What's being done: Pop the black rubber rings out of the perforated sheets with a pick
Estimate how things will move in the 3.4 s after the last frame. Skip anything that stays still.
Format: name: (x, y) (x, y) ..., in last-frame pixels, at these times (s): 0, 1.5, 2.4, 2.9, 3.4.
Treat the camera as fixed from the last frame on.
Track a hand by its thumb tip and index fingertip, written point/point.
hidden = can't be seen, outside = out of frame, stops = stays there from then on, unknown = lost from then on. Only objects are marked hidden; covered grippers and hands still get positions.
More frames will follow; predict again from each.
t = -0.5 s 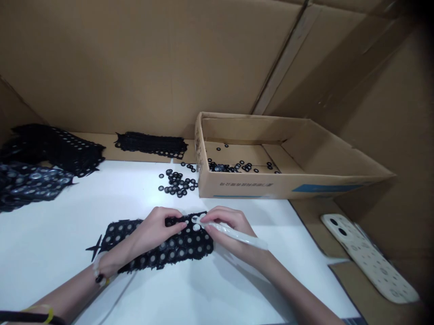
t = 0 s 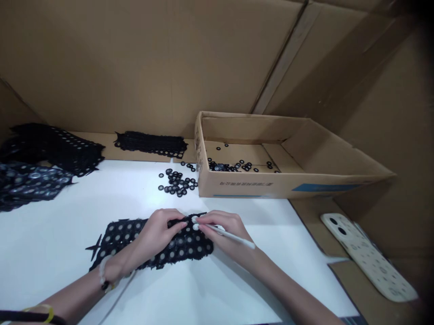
black perforated rubber sheet: (161, 246) (169, 246) (162, 246) (153, 233) (147, 223)
white pen-shaped pick: (229, 235) hidden (210, 247) (197, 226) (188, 211)
left hand: (188, 222)/(188, 228) (190, 219)/(191, 220) (190, 227)/(190, 236) unknown
right hand: (201, 225)/(195, 226) (220, 216)/(203, 216) (192, 233)/(195, 233) unknown

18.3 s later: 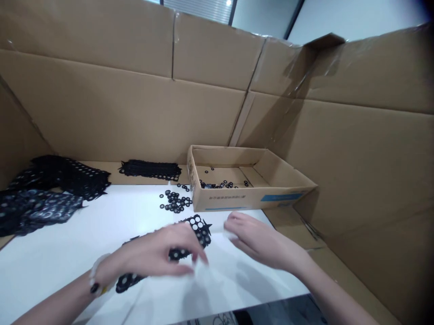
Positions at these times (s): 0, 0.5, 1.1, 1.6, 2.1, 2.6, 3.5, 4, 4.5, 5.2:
white pen-shaped pick: (220, 229) (240, 235) (284, 249) (224, 217) (217, 227) (218, 236) (215, 239) (221, 235) (203, 243) (198, 253)

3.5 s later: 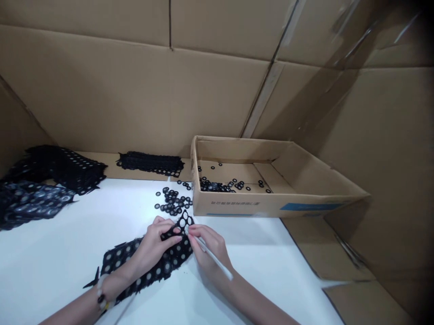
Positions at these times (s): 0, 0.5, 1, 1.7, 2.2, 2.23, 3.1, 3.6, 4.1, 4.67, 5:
black perforated rubber sheet: (149, 259) (151, 265) (151, 267) (151, 268) (153, 269) (153, 269) (156, 268) (158, 266) (155, 268) (152, 257) (155, 255)
white pen-shaped pick: (214, 257) (221, 256) (197, 260) (189, 274) (192, 275) (193, 277) (191, 219) (229, 215) (225, 213) (203, 230) (217, 239)
left hand: (182, 234)/(178, 236) (180, 229)/(179, 235) (182, 234)/(171, 249) (181, 235)/(173, 247) (178, 246)/(168, 254) (178, 246)/(168, 253) (178, 237)/(169, 246) (174, 235)/(174, 245) (163, 250)/(159, 251) (164, 239)/(161, 245) (172, 234)/(171, 240)
right hand: (194, 236)/(189, 240) (196, 237)/(191, 238) (186, 246)/(188, 242) (186, 247)/(185, 252) (185, 247)/(186, 252) (185, 249)/(187, 253) (192, 221)/(185, 205) (227, 212)/(232, 214) (224, 216)/(221, 215) (196, 221)/(188, 225) (193, 229)/(187, 238)

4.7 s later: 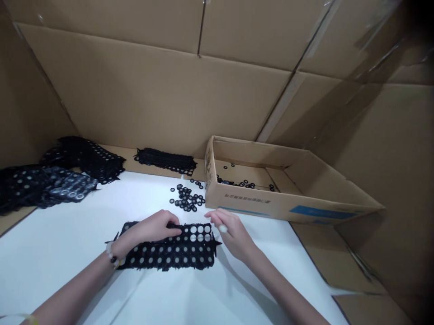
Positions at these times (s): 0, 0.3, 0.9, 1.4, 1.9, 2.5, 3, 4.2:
black perforated rubber sheet: (166, 247) (171, 244) (172, 243) (172, 242) (174, 240) (174, 242) stops
white pen-shaped pick: (220, 226) (235, 235) (225, 241) (219, 249) (222, 244) (203, 241) (198, 260) (246, 243)
left hand: (182, 230)/(178, 236) (190, 227)/(188, 232) (193, 229)/(188, 235) (194, 227)/(192, 231) (193, 227)/(194, 228) (195, 227)/(193, 237) (193, 229)/(192, 239) (189, 237)/(187, 238)
right hand: (214, 216)/(205, 220) (212, 223)/(205, 232) (204, 233)/(200, 231) (204, 234)/(198, 230) (205, 230)/(201, 231) (203, 240)/(200, 233) (196, 240)/(196, 247) (237, 226)/(214, 228)

